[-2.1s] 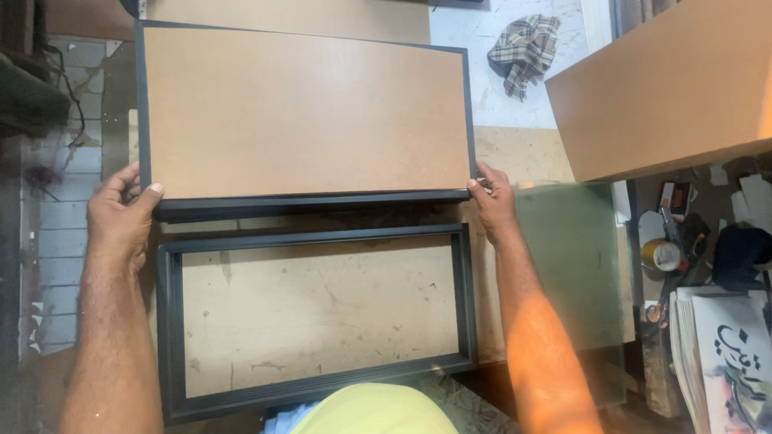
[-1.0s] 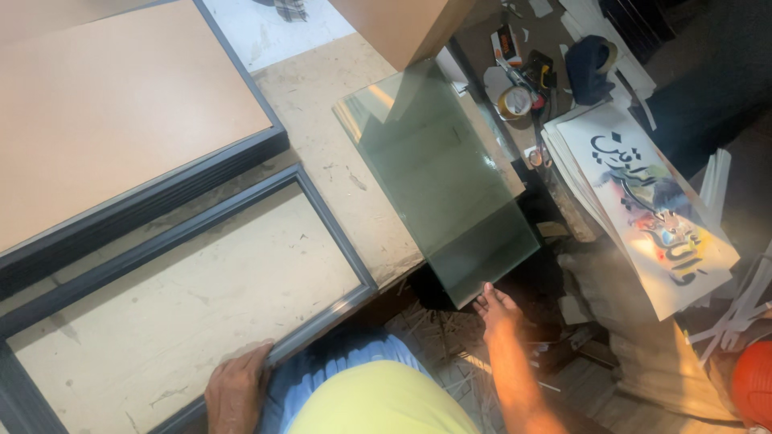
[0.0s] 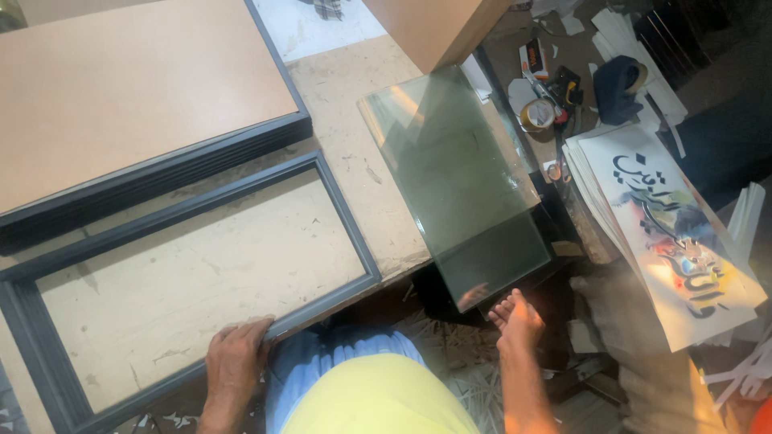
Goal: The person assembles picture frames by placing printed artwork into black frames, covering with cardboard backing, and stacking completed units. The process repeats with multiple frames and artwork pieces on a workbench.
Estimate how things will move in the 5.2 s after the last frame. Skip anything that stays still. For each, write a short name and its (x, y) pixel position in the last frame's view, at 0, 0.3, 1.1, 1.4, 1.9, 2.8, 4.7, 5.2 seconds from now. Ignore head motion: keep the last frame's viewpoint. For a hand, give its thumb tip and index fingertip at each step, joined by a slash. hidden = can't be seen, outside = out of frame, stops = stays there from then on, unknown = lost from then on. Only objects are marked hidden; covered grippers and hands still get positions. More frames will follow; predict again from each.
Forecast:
clear glass pane: (456, 187) (474, 191) (313, 268) (203, 294) (191, 285) (184, 286) (211, 280) (211, 280)
multicolored calligraphy print: (669, 231) (669, 231) (669, 231) (669, 231) (669, 231) (669, 231) (674, 205) (577, 215)
left hand: (267, 342)/(269, 319) (274, 341)/(270, 312) (84, 361)/(86, 333) (51, 393)/(25, 377) (55, 383)/(24, 369) (56, 379)/(5, 372) (333, 257)/(308, 229) (326, 258)/(296, 220)
right hand: (516, 291)/(510, 297) (582, 267)/(577, 263) (517, 271)/(512, 234) (360, 257)/(356, 226) (337, 243)/(332, 213) (332, 241)/(326, 211) (636, 253)/(646, 250) (568, 269)/(572, 246)

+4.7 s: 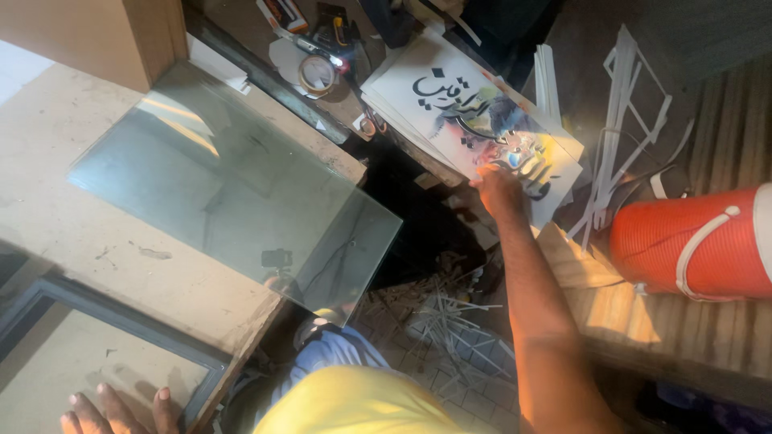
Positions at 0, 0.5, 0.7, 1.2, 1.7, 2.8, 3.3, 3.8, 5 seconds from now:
black picture frame: (84, 386) (84, 386) (84, 386) (84, 386) (84, 386) (152, 408) (147, 413) (134, 425) outside
multicolored calligraphy print: (480, 121) (246, 350) outside outside outside outside outside outside outside
left hand: (162, 392)/(104, 389) (121, 433)/outside outside outside outside outside outside outside outside
right hand: (474, 182)/(481, 174) (363, 312)/(347, 293) outside outside (174, 423)/(148, 399) (209, 389)/(217, 360) (216, 380)/(217, 353) (215, 378)/(216, 354) (241, 378)/(215, 351)

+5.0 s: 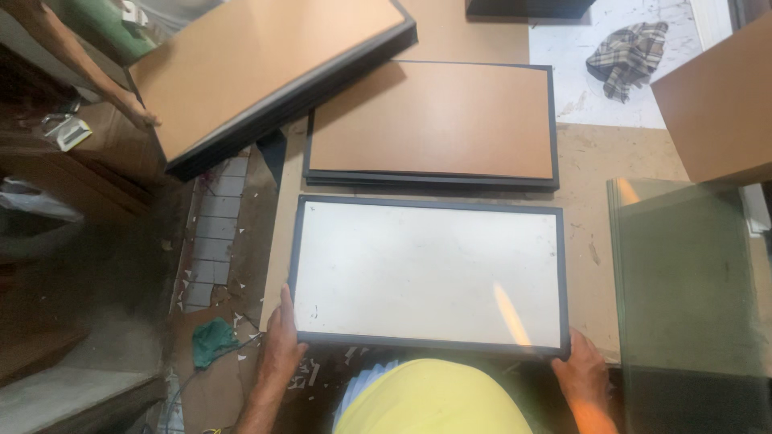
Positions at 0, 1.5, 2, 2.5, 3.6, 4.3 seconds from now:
black picture frame: (429, 275) (414, 277) stops
brown backing board: hidden hidden hidden outside (409, 278) (409, 275)

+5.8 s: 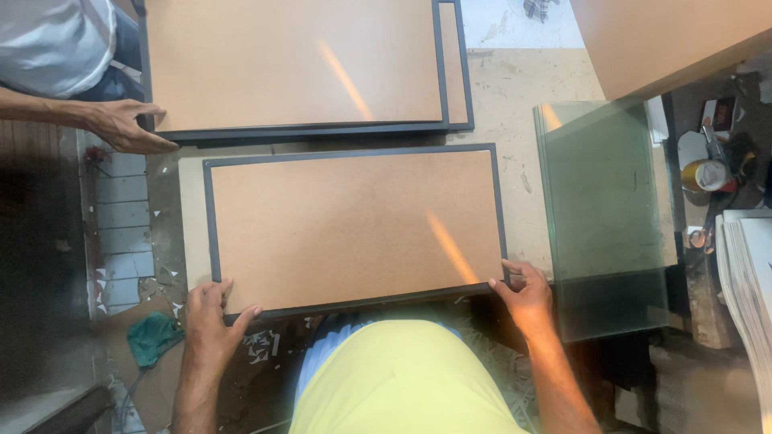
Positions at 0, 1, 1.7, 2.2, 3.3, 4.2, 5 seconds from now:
left hand: (258, 309)/(227, 281) (312, 217)/(271, 172) (294, 197)/(238, 167) (285, 204)/(237, 177) (281, 251)/(233, 229) (224, 287)/(210, 282) (215, 299)/(206, 280)
right hand: (493, 283)/(507, 261) (361, 225)/(382, 179) (453, 199)/(490, 163) (449, 197)/(485, 160) (467, 247)/(498, 209) (500, 265)/(509, 252) (516, 266)/(514, 247)

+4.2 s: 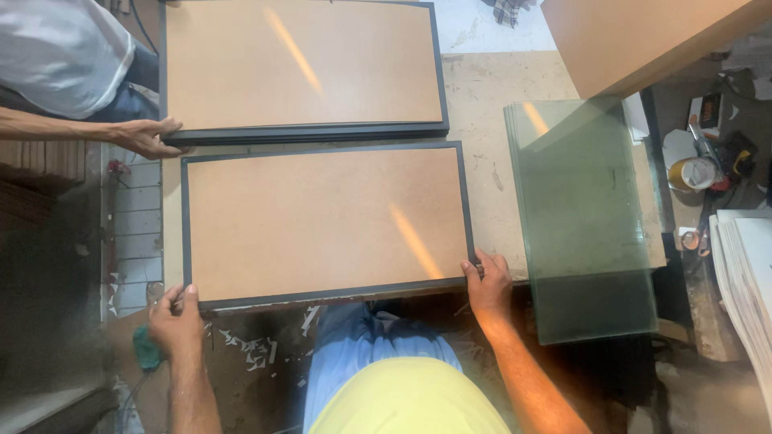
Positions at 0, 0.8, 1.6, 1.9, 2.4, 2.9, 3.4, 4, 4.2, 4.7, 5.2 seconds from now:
black picture frame: (328, 224) (330, 236) (332, 214) (332, 222) (324, 206) (229, 101) (216, 79) (230, 72) (230, 72) hidden hidden
clear glass pane: (581, 219) (581, 219) (581, 219) (581, 219) (581, 219) (581, 219) (581, 219) (581, 219) (581, 219) (587, 229) (634, 240)
brown backing board: (328, 224) (330, 236) (331, 215) (332, 221) (323, 206) (230, 101) (216, 79) (230, 72) (230, 72) hidden hidden
left hand: (192, 289)/(180, 285) (180, 301)/(174, 282) (187, 272)/(174, 252) (194, 278)/(182, 259) (186, 262)/(173, 244) (73, 163)/(60, 150) (85, 158)/(36, 139) (377, 290)/(370, 250) (401, 292)/(402, 272) (412, 298)/(416, 274) (431, 296)/(413, 250)
right hand: (465, 264)/(475, 251) (483, 265)/(483, 246) (479, 254)/(483, 232) (477, 256)/(481, 236) (471, 235)/(474, 214) (379, 117)/(381, 96) (367, 120)/(371, 96) (598, 315)/(646, 333) (595, 343)/(587, 348) (603, 353)/(592, 351) (690, 354)/(702, 362)

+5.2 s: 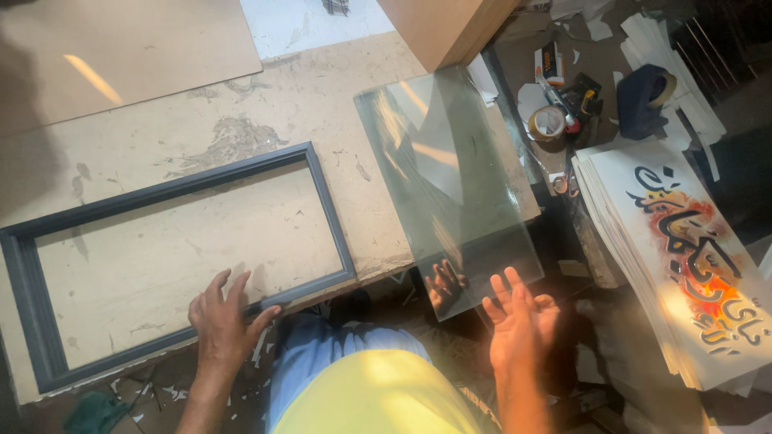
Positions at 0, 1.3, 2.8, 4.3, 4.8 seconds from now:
black picture frame: (181, 265) (181, 265) (195, 262) (207, 260) (214, 244)
clear glass pane: (456, 199) (191, 265) (207, 262) (209, 260) (214, 246)
left hand: (278, 311)/(244, 272) (37, 339)/(10, 321) (71, 329)/(20, 311) (90, 385)/outside (246, 316)/(216, 276)
right hand: (521, 292)/(533, 296) (321, 244)/(320, 217) (316, 239)/(315, 207) (341, 279)/(344, 254) (452, 264)/(467, 239)

